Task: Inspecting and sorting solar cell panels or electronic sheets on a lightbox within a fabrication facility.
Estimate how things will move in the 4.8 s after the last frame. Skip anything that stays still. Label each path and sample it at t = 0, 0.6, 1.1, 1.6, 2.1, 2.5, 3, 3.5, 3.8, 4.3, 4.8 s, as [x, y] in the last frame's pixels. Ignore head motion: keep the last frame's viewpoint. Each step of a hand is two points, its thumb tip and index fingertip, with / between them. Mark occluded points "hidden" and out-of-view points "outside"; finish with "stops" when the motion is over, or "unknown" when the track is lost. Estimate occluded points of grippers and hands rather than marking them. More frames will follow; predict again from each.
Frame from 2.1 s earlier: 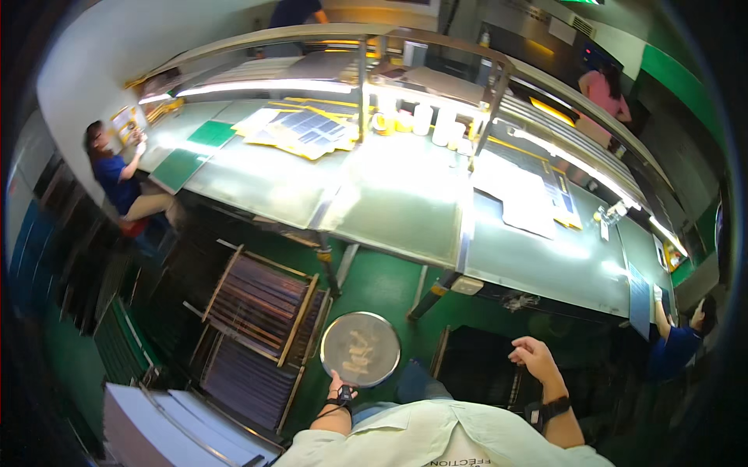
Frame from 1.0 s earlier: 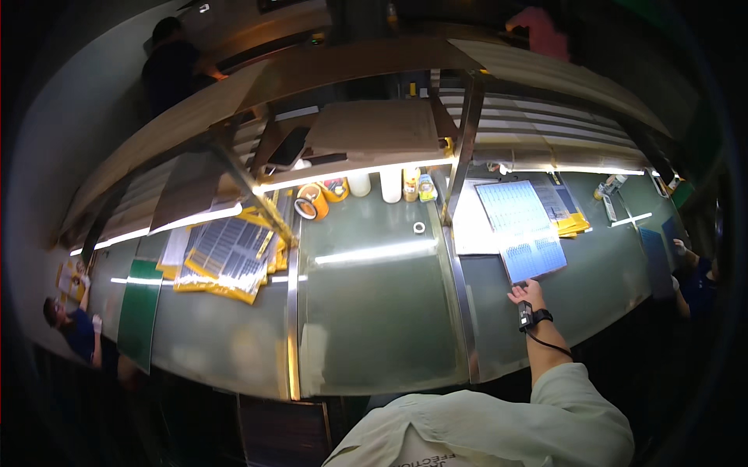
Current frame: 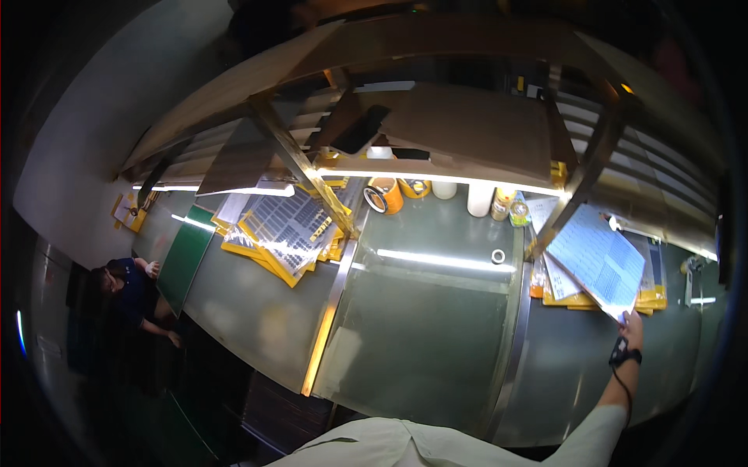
white copper-edged panel: hidden hidden hidden hidden hidden [276, 210] [310, 268] [261, 309] stops
white copper-edged panel: hidden hidden hidden hidden hidden hidden hidden [294, 434] [296, 433] outside [197, 436]
clear film with circuit pattern: hidden hidden hidden hidden hidden hidden [310, 268] [261, 309] stops
left hand: [334, 389]/[339, 397] [337, 458]/[342, 458] outside [282, 466]/outside [277, 449]/[282, 451] [279, 452]/[283, 453] [317, 466]/outside [308, 443]/[313, 444] [311, 440]/[314, 443] outside [214, 458]/[221, 458]
right hand: [626, 311]/[625, 306] [599, 308]/[598, 298] [440, 399]/[431, 391] [428, 364]/[423, 356] [265, 156]/[262, 161] [364, 252]/[349, 247] [368, 258]/[367, 260] [325, 372]/[303, 353] [326, 374]/[299, 358] [320, 378]/[295, 359] [272, 436]/[268, 428]

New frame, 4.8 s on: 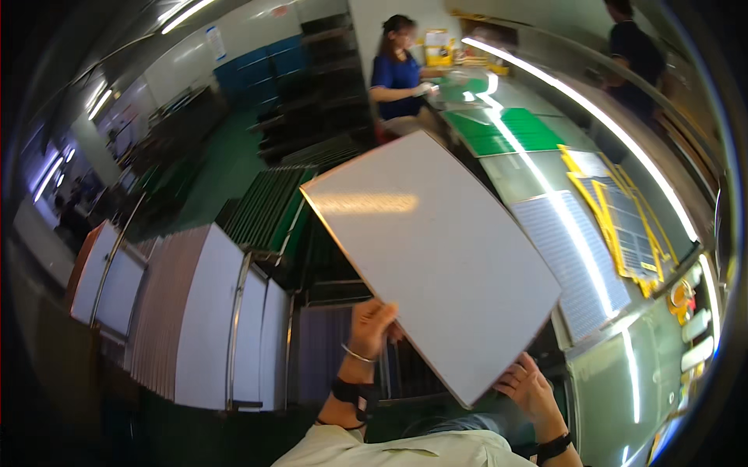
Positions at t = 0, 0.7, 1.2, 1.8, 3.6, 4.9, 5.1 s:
white copper-edged panel: [573, 259] [573, 259] [573, 259] [573, 259] [557, 160] [538, 279] [539, 278]
white copper-edged panel: [435, 263] [613, 400] [602, 424] [592, 429] [602, 415] stops
clear film with circuit pattern: [573, 259] [573, 259] [573, 259] [573, 259] [554, 159] [542, 280] [543, 279]
left hand: [391, 305]/[398, 316] [551, 411]/[551, 420] [561, 422]/[553, 436] [558, 419]/[550, 431] [526, 160]/[518, 167] [506, 285]/[516, 290] [506, 287]/[519, 294]
right hand: [537, 370]/[517, 353] outside outside outside unknown

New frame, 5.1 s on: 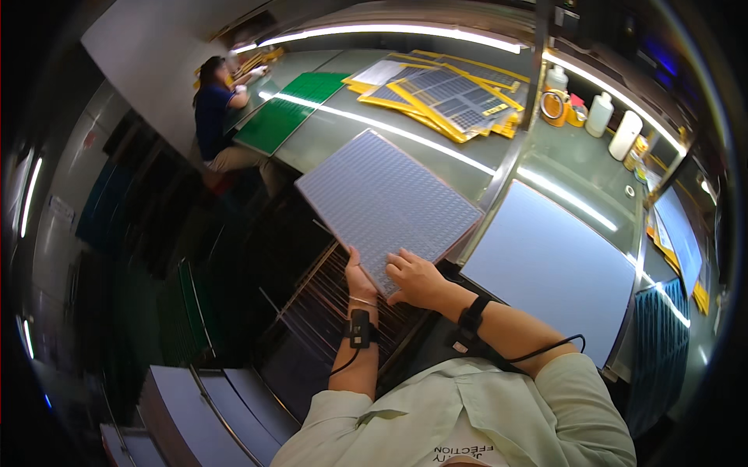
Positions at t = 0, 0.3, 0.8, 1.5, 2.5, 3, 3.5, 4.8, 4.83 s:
white copper-edged panel: [387, 208] [386, 208] [384, 208] [379, 214] [391, 194] stops
clear film with circuit pattern: [387, 208] [385, 208] [383, 208] [378, 172] [549, 275] [557, 280] [555, 282] [547, 277] [547, 276]
left hand: [352, 246]/[372, 239] [347, 251]/[369, 243] [347, 253]/[373, 243] [363, 243]/[366, 242] [437, 255]/[438, 258] [452, 263]/[451, 262] [450, 264]/[448, 262] [453, 271]/[453, 261] [454, 272]/[453, 261]
right hand: [389, 299]/[391, 269] [392, 304]/[390, 276] [395, 303]/[396, 279] [411, 187]/[416, 195] [578, 373]/[578, 370] [597, 370]/[598, 374] [594, 370]/[595, 374] [600, 373]/[601, 376] [600, 373]/[601, 376]

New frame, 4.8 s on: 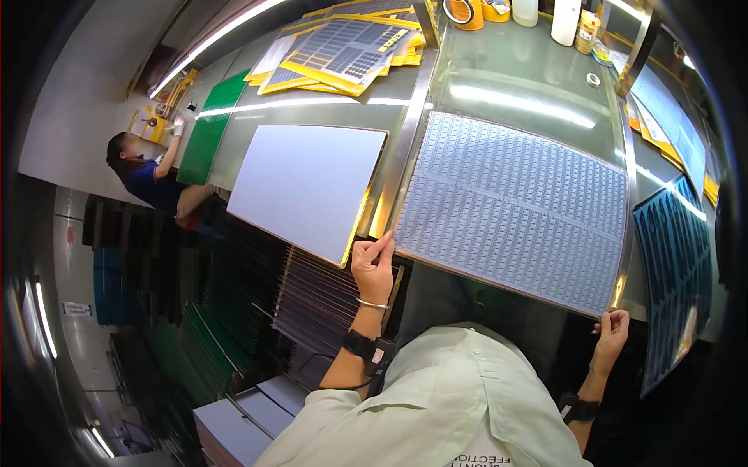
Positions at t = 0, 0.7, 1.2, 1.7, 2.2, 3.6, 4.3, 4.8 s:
white copper-edged panel: [310, 187] [310, 187] [310, 187] [310, 187] [310, 187] [289, 224] [265, 263] [235, 415]
white copper-edged panel: [514, 210] [514, 210] [514, 210] [514, 210] [553, 125] [508, 200] stops
left hand: [392, 243]/[388, 232] [388, 251]/[393, 231] [438, 146]/[425, 124] [444, 154]/[425, 128] [247, 235]/[260, 236] [278, 273]/[297, 237] [270, 323]/[274, 310] [276, 429]/[276, 429]
right hand: [607, 313]/[608, 317] [622, 214]/[622, 194] [620, 196]/[620, 174] [608, 318]/[608, 297] [703, 179]/[697, 171] [352, 305]/[333, 282] unknown

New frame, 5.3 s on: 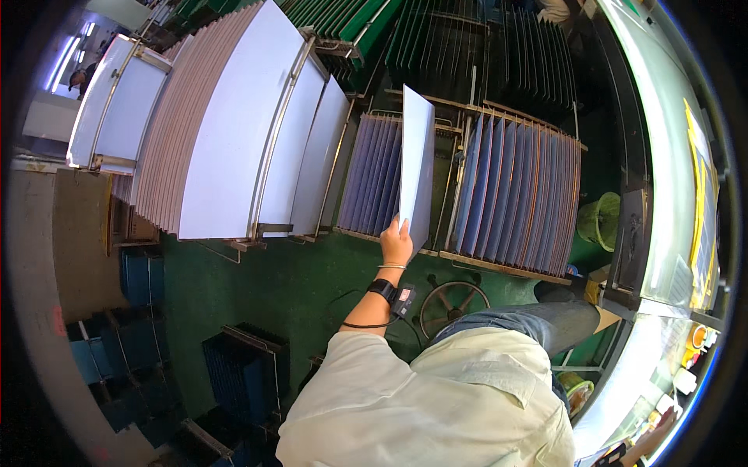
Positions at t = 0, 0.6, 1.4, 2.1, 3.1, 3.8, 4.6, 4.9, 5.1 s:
white copper-edged panel: [416, 169] [426, 169] [438, 183] hidden hidden hidden hidden hidden hidden
clear film with circuit pattern: hidden hidden hidden [625, 400] [610, 410] [616, 397] [614, 405] stops
left hand: [406, 221]/[403, 213] [418, 218]/[416, 208] [434, 207]/[426, 199] [625, 306]/[617, 308] [633, 310]/[632, 307] [628, 312]/[636, 311] [634, 320]/[637, 321] [651, 336]/[663, 324] [652, 336]/[666, 319]
right hand: [666, 417]/[667, 412] [656, 416]/[658, 411] [645, 439]/[651, 431] outside [533, 461]/[529, 466] [528, 460]/[525, 463] [585, 446]/[592, 448] [587, 446]/[594, 449] [580, 449]/[588, 453]

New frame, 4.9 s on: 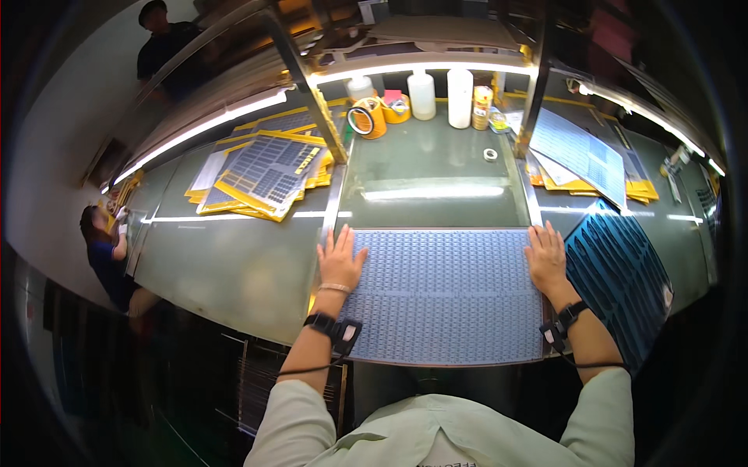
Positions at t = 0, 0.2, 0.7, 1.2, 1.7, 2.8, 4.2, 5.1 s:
white copper-edged panel: [442, 295] [442, 295] [436, 310] [433, 178] [225, 19] hidden hidden hidden
clear film with circuit pattern: [442, 295] [442, 295] [437, 312] [431, 181] hidden hidden hidden hidden
blue panel with black patterns: [619, 274] [619, 274] [619, 274] [619, 274] [619, 274] [613, 282] [638, 266] [638, 266]
left hand: [364, 255]/[351, 235] [367, 248]/[347, 229] [343, 305]/[317, 287] [265, 336]/[291, 298] [355, 317]/[334, 289] [396, 311]/[383, 278] [569, 344]/[593, 315] [564, 350]/[590, 318]
right hand: [528, 249]/[533, 229] [531, 266]/[537, 241] [539, 358]/[532, 355] [582, 326]/[581, 302] [238, 29]/[243, 32] [638, 359]/[637, 348] [576, 372]/[574, 373] [589, 381]/[587, 383]

